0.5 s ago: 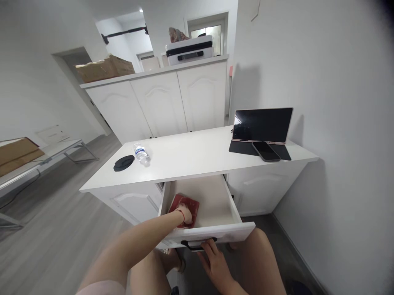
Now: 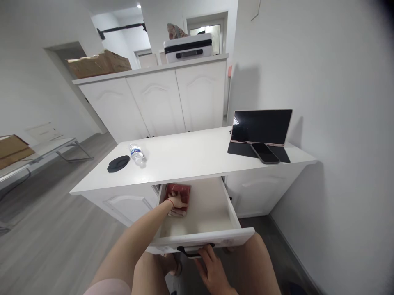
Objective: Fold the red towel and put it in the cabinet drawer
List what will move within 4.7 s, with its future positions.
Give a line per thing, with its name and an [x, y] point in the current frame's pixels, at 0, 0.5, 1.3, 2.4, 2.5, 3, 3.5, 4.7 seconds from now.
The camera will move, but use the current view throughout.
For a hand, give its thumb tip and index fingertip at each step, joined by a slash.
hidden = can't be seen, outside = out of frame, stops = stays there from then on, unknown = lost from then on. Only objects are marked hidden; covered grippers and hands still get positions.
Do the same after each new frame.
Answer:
red and white towel: [180, 197] [185, 189] [211, 188] [206, 218] [203, 219] [187, 221] [181, 199] [206, 195]
left hand: [189, 207]/[179, 192] [189, 204]/[186, 184] [206, 198]/[216, 189] [192, 233]/[207, 226] [189, 234]/[203, 229] [172, 237]/[188, 230] [177, 217]/[180, 205] [201, 207]/[207, 201]

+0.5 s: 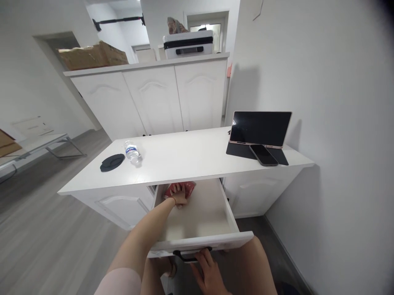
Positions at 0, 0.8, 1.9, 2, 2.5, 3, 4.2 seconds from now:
red and white towel: [182, 190] [209, 189] [203, 220] [201, 221] [184, 223] [178, 200] [203, 196]
left hand: [186, 205]/[183, 185] [203, 200]/[213, 190] [188, 236]/[204, 228] [185, 237]/[200, 231] [168, 240]/[184, 232] [174, 219]/[177, 206] [198, 209]/[205, 203]

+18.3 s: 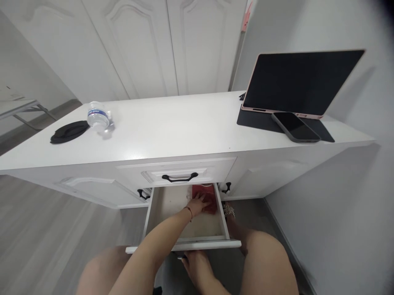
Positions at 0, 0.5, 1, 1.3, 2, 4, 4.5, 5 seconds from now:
red and white towel: [205, 198] [200, 216] [180, 213] [172, 215] hidden [191, 212] [212, 210] [191, 217]
white drawer with black handle: [187, 243] [188, 242] [188, 242] [188, 241] [186, 236] hidden [180, 239] [180, 239]
left hand: [204, 207]/[212, 204] [191, 227]/[200, 230] [173, 223]/[184, 222] [165, 223]/[179, 221] unknown

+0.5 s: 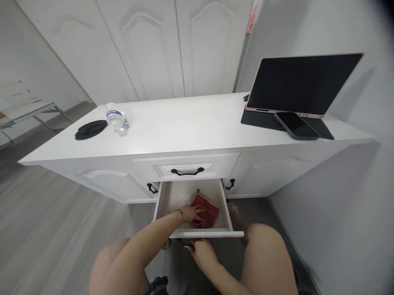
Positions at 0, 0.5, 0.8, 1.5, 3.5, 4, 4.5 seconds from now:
red and white towel: [205, 211] [185, 207] [178, 208] hidden [197, 204] [216, 202] [197, 209]
white drawer with black handle: [194, 233] [194, 232] [194, 232] [192, 227] hidden [190, 220] [190, 220]
left hand: [196, 220]/[205, 223] [179, 215]/[189, 215] [172, 215]/[184, 214] unknown

